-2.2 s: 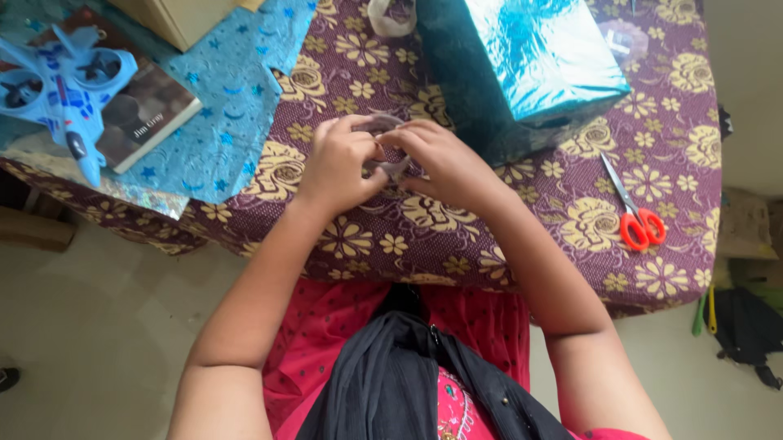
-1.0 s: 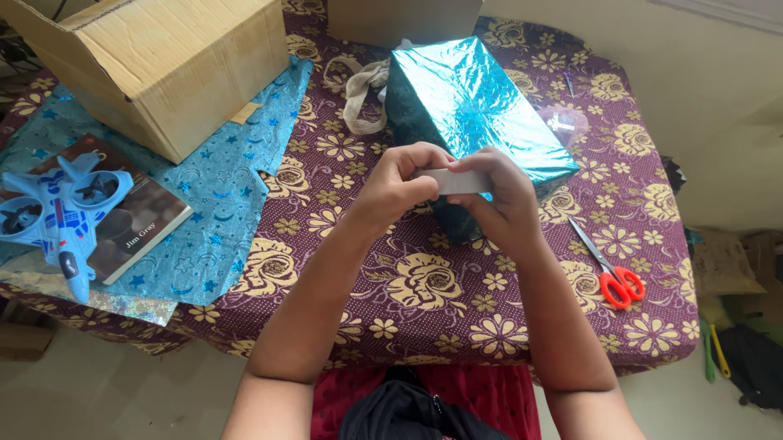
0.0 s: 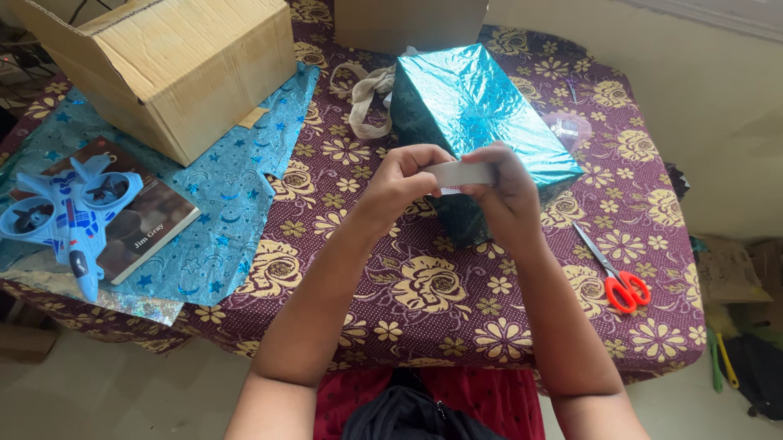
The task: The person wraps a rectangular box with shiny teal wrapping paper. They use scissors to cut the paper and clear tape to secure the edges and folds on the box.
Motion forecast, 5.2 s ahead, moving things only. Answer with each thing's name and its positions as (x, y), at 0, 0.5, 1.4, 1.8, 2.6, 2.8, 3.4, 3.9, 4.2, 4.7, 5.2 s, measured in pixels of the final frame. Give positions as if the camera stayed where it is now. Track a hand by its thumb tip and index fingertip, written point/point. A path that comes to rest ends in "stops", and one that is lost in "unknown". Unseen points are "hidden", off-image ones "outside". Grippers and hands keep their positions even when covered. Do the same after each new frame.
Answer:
right hand: (460, 181)/(466, 159) (492, 167)/(491, 142) (494, 169)/(488, 148) (449, 194)/(461, 166) (457, 191)/(468, 161) (461, 189)/(471, 163) (459, 187)/(470, 164) (463, 181)/(478, 156) (454, 192)/(467, 166) (457, 193)/(468, 166) (461, 189)/(471, 162)

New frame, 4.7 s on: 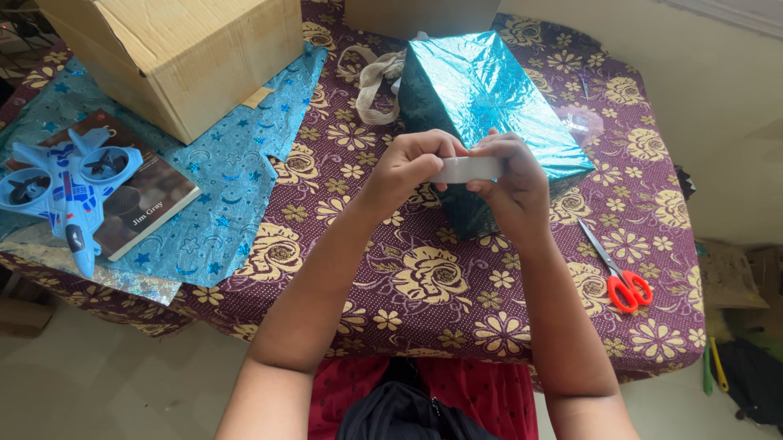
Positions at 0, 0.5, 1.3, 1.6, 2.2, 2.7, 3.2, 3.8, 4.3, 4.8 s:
roll of clear tape: (466, 170) (466, 167) (465, 168) (464, 170) (487, 135) (491, 139) (486, 142) (483, 143) stops
left hand: (438, 162)/(454, 169) (432, 162)/(450, 168) (435, 158)/(444, 169) (435, 163)/(444, 172) (451, 149)/(449, 138) (454, 147)/(446, 146) (451, 152)/(439, 149) (441, 139)/(439, 141) (454, 143)/(436, 113) (437, 135)/(416, 113)
right hand: (466, 183)/(478, 156) (470, 179)/(482, 151) (465, 182)/(477, 156) (462, 183)/(473, 156) (478, 168)/(509, 146) (466, 171)/(493, 157) (463, 172)/(488, 156) (475, 168)/(499, 144) (470, 172)/(495, 149) (481, 170)/(501, 146)

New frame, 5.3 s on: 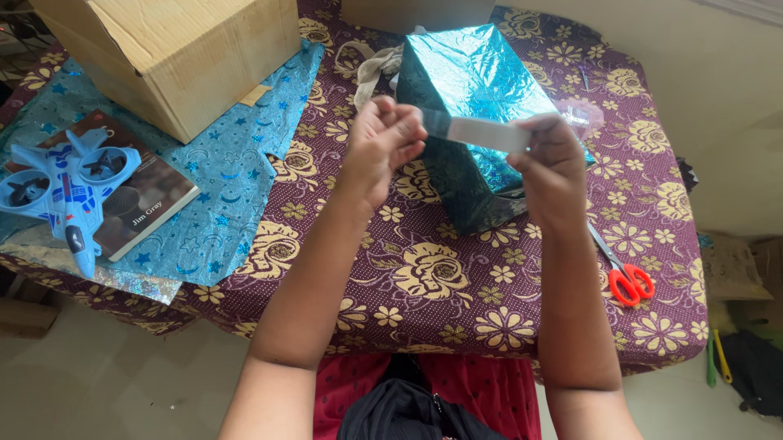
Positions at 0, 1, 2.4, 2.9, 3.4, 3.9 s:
roll of clear tape: (488, 134) (478, 144) (454, 156) (449, 186) (446, 199) (449, 199)
left hand: (418, 117)/(401, 108) (416, 130)/(444, 114) (464, 175)/(451, 164) (468, 201)/(464, 149) (467, 206)/(455, 157) (470, 213)/(462, 157)
right hand: (505, 155)/(521, 126) (494, 160)/(510, 133) (485, 154)/(511, 134) (468, 168)/(488, 144) (471, 174)/(508, 149) (486, 158)/(521, 133)

